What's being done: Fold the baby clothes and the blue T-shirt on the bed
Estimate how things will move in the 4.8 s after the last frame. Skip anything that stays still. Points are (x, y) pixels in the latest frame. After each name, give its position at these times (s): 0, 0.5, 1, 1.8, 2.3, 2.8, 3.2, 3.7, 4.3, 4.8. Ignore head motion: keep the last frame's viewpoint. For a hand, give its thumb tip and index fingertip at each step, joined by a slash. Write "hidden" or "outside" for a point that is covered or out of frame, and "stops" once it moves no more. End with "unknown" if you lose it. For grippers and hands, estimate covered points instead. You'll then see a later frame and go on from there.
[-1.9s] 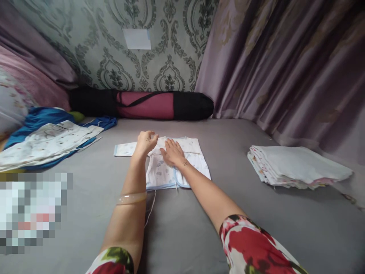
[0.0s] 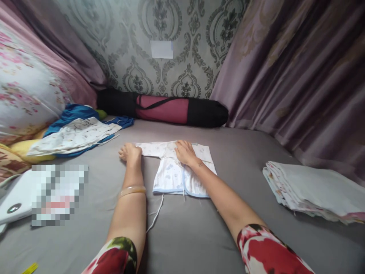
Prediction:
left hand: (138, 148)/(132, 146) (134, 138)/(134, 138) (159, 125)/(157, 130) (172, 132)/(172, 132) (170, 154)/(172, 140) (172, 153)/(172, 139) (176, 145)/(176, 140) (180, 150)/(176, 144) (179, 151)/(172, 144) (181, 151)/(171, 144)
right hand: (177, 148)/(175, 144) (163, 149)/(167, 145) (169, 143)/(168, 136) (190, 142)/(185, 143) (192, 147)/(191, 142) (200, 151)/(197, 146) (182, 150)/(182, 143) (183, 153)/(182, 146) (186, 152)/(188, 146) (199, 150)/(205, 146)

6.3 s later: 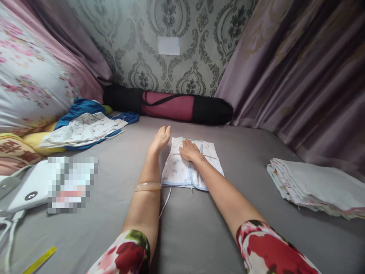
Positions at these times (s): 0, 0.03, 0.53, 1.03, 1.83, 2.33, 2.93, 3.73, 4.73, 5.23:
white baby top with blue trim: (192, 164) (192, 164) (192, 164) (192, 164) (192, 164) (198, 168) (194, 166) (195, 165) (196, 160) (195, 151)
left hand: (169, 127)/(171, 133) (169, 127)/(171, 133) (169, 128)/(171, 131) (176, 131)/(178, 134) (186, 146)/(183, 144) (185, 145)/(177, 141) (175, 200)/(164, 196) (164, 184)/(168, 177) (170, 169)/(169, 164) (171, 145)/(171, 144)
right hand: (179, 146)/(183, 141) (179, 145)/(183, 141) (171, 143)/(175, 137) (181, 141)/(184, 134) (208, 181)/(205, 169) (231, 202)/(226, 203) (226, 197)/(225, 201) (234, 192)/(224, 189) (227, 175)/(221, 172) (222, 150)/(219, 146)

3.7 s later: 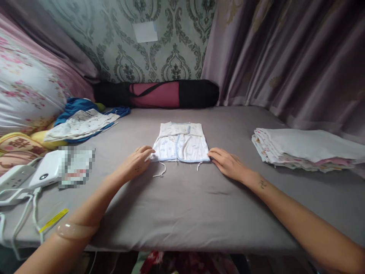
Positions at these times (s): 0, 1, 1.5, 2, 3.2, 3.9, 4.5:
white baby top with blue trim: (180, 142) (180, 137) (181, 132) (182, 131) (182, 131) (178, 131) (182, 132)
left hand: (151, 159)/(156, 154) (154, 145)/(155, 143) (157, 128)/(157, 127) (161, 124)/(162, 123) (163, 133)/(154, 138) (161, 123)/(162, 120) (181, 131)/(179, 125)
right hand: (215, 160)/(207, 159) (208, 146)/(203, 145) (205, 126)/(203, 124) (202, 123)/(200, 121) (204, 124)/(206, 122) (191, 127)/(189, 123) (183, 132)/(181, 125)

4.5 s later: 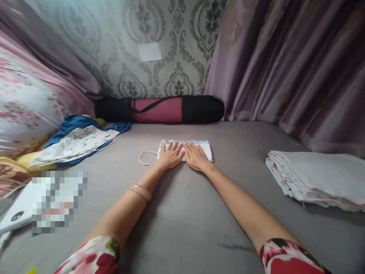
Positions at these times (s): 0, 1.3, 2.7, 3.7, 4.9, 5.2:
left hand: (184, 152)/(182, 145) (182, 148)/(178, 143) (172, 148)/(167, 142) (164, 140)/(167, 140) (159, 143)/(163, 140) (156, 144)/(160, 140)
right hand: (186, 153)/(183, 145) (184, 150)/(184, 144) (199, 147)/(203, 141) (193, 145)/(196, 141) (174, 149)/(176, 141) (170, 150)/(174, 143)

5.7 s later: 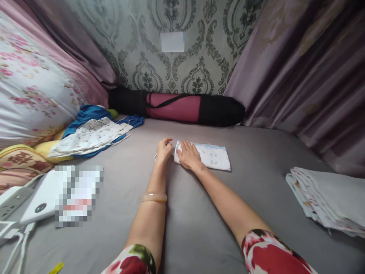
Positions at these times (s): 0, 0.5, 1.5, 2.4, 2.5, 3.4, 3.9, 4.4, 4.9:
white baby top with blue trim: (201, 156) (201, 156) (201, 156) (200, 155) (201, 155) (210, 160) (208, 188) (205, 185) (205, 185)
left hand: (169, 144)/(173, 140) (170, 138)/(172, 138) (194, 149)/(197, 149) (184, 148)/(186, 142) (184, 147)/(185, 143) (185, 151)/(189, 145) (172, 200)/(186, 196) (199, 187)/(202, 173) (203, 187)/(201, 172)
right hand: (177, 149)/(181, 142) (173, 148)/(175, 140) (198, 156)/(197, 147) (216, 150)/(214, 146) (217, 151)/(214, 146) (242, 162)/(237, 157) (256, 212)/(239, 204) (217, 193)/(213, 173) (206, 187)/(202, 171)

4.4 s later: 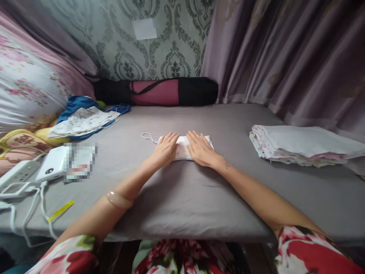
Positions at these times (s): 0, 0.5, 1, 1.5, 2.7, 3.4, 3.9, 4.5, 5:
left hand: (175, 144)/(179, 136) (181, 147)/(181, 138) (184, 145)/(184, 137) (184, 146)/(185, 138) (176, 145)/(174, 137) (164, 146)/(165, 139) (161, 144)/(164, 139) (155, 140)/(158, 136) (153, 139)/(157, 136)
right hand: (189, 146)/(187, 135) (184, 147)/(182, 138) (186, 145)/(184, 135) (186, 147)/(185, 138) (195, 144)/(196, 136) (193, 143)/(195, 135) (187, 142)/(189, 133) (176, 142)/(179, 135) (168, 145)/(171, 136)

